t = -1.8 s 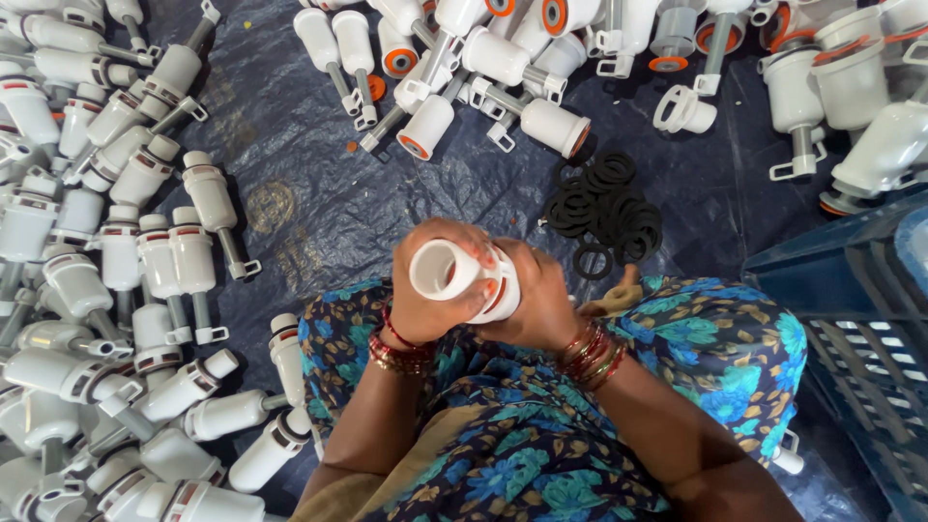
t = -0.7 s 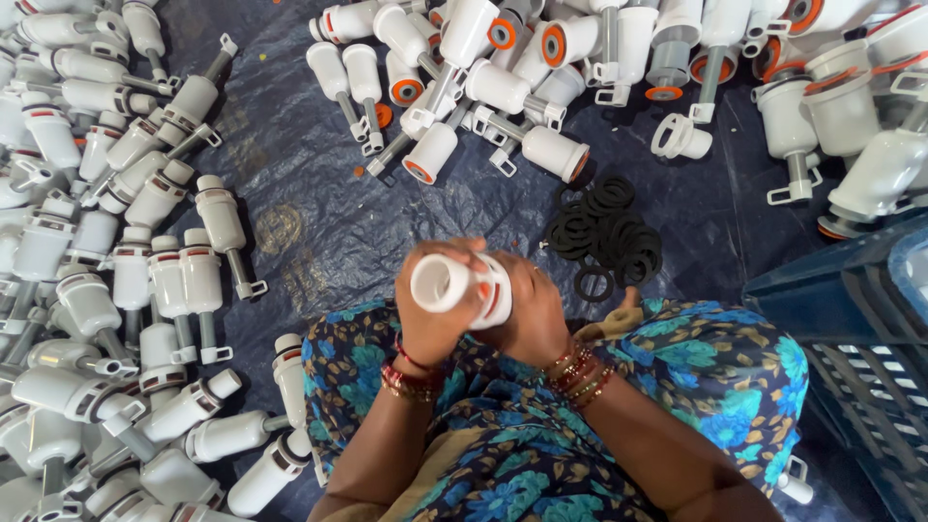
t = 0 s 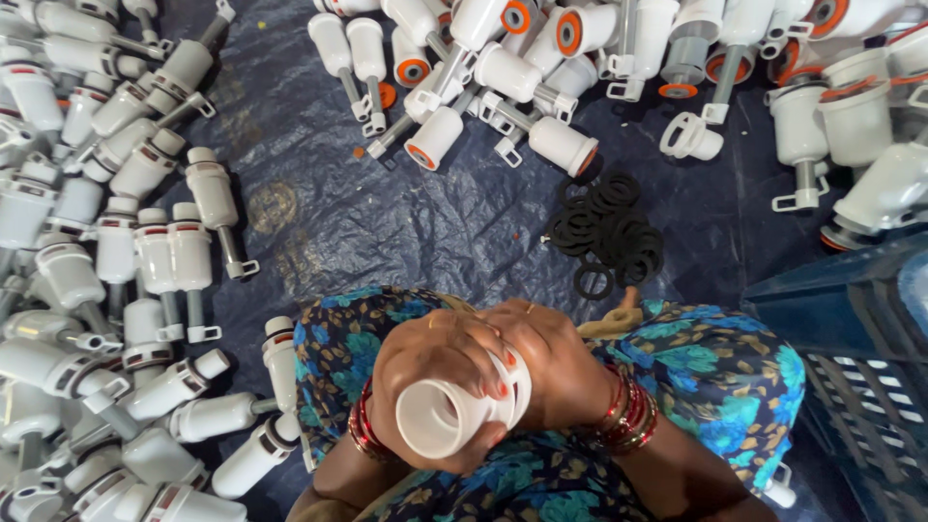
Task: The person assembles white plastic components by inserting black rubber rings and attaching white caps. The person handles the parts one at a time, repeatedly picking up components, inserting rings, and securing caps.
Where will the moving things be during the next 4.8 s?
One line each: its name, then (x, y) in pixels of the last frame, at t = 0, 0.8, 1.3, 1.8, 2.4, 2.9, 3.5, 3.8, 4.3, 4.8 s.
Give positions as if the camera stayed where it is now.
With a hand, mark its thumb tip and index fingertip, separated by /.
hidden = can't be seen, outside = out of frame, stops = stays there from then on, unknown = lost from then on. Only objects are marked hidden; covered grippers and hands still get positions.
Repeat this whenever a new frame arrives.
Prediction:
white valve assembly with cap: (471, 402) (474, 284) (504, 372) (504, 372) (543, 311) (479, 270) (468, 274) (476, 280) (483, 291) (477, 285)
black rubber ring: hidden hidden hidden hidden hidden (580, 226) (472, 267) (481, 278) (490, 296) (476, 288)
left hand: (499, 416)/(481, 386) (496, 299)/(481, 261) (555, 342)/(548, 261) (610, 372)/(601, 287) (541, 365)/(574, 357) (495, 288)/(479, 246) (468, 283)/(477, 243) (466, 274)/(474, 249) (464, 272)/(476, 258) (471, 298)/(472, 247)
right hand: (477, 405)/(482, 330) (572, 251)/(581, 239) (664, 216)/(589, 157) (700, 236)/(608, 150) (590, 231)/(594, 219) (579, 228)/(588, 221) (490, 276)/(483, 245) (491, 282)/(483, 251) (528, 271)/(505, 257) (485, 301)/(480, 254)

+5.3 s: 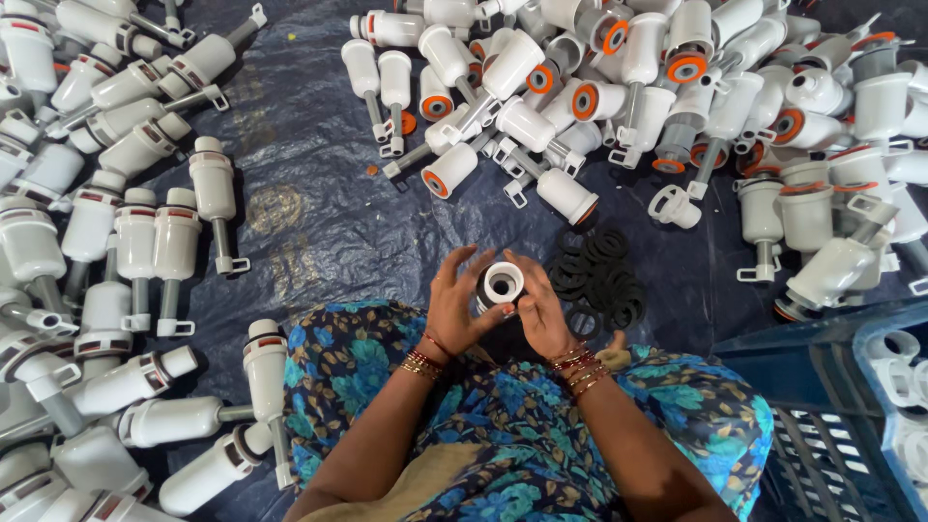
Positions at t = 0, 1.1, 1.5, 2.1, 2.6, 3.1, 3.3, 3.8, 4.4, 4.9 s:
white valve assembly with cap: (500, 286) hidden hidden (52, 229) stops
white valve body with orange seal: (564, 194) (567, 186) (554, 197) (544, 222) (505, 248) (512, 249) (512, 247) (505, 241) (496, 235) (494, 228)
white slotted plastic cap: hidden hidden hidden hidden hidden hidden hidden hidden (487, 268) (473, 244)
left hand: (511, 306)/(489, 252) (505, 291)/(503, 270) (501, 288)/(504, 275) (483, 260)/(491, 238) (496, 272)/(465, 251) (506, 280)/(505, 258) (498, 271)/(499, 256) (489, 259)/(495, 245) (463, 249)/(486, 242) (460, 249)/(478, 234)
right hand: (524, 297)/(508, 254) (559, 215)/(586, 178) (555, 224)/(578, 189) (528, 247)/(540, 216) unknown

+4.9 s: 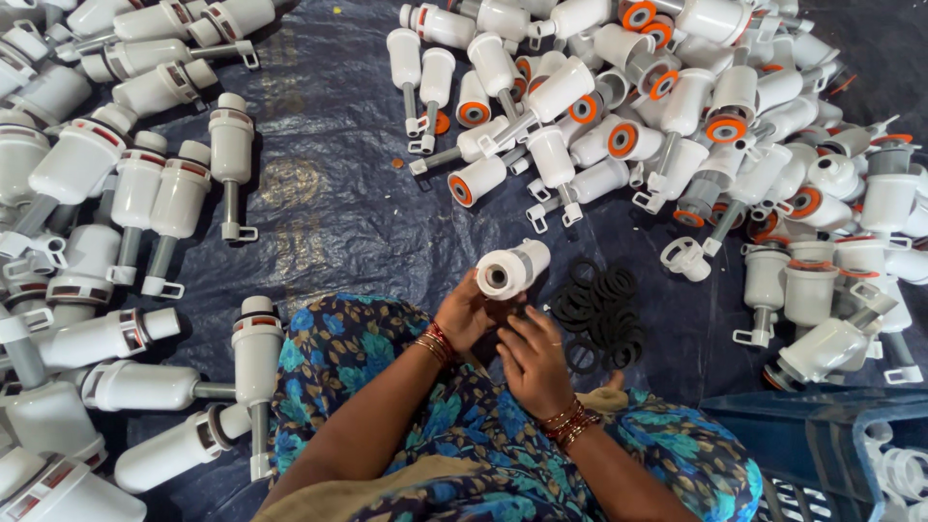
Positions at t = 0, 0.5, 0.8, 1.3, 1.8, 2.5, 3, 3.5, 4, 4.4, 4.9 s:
white slotted plastic cap: (499, 274) (528, 321) (527, 323) (529, 310) (513, 330) (514, 323) (503, 341) (511, 326) (503, 338) (505, 329) (515, 317)
left hand: (486, 276)/(504, 264) (517, 311)/(528, 293) (518, 316)/(526, 295) (509, 305)/(512, 289) (506, 314)/(512, 296) (508, 313)/(504, 292) (502, 328)/(508, 309) (509, 320)/(506, 298) (502, 327)/(504, 306) (505, 317)/(498, 300) (502, 308)/(500, 293)
right hand: (503, 346)/(509, 328) (549, 319)/(547, 309) (545, 320)/(545, 307) (539, 321)/(542, 305) (526, 327)/(531, 311) (531, 324)/(532, 306) (507, 333)/(520, 316) (526, 325)/(531, 312) (516, 331)/(521, 312) (521, 327)/(524, 308) (529, 327)/(532, 307)

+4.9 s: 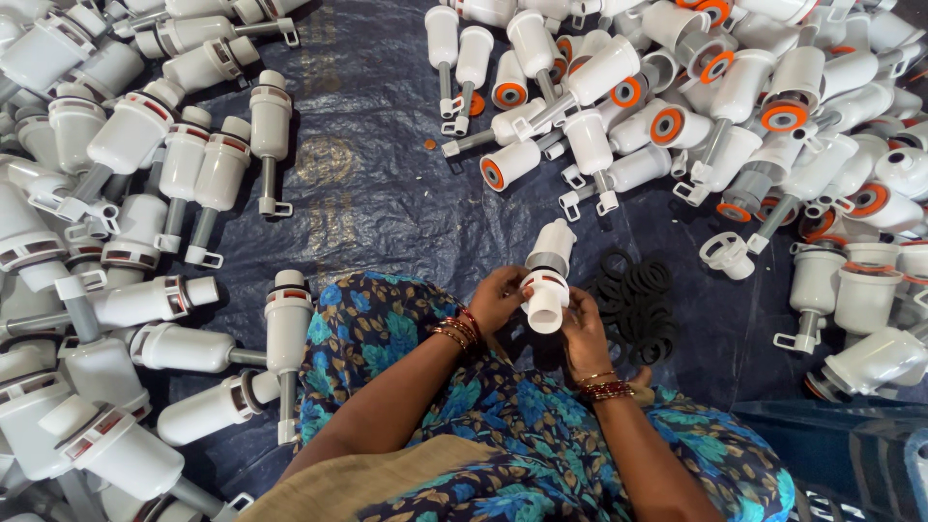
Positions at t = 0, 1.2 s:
white slotted plastic cap: (545, 300) (530, 313)

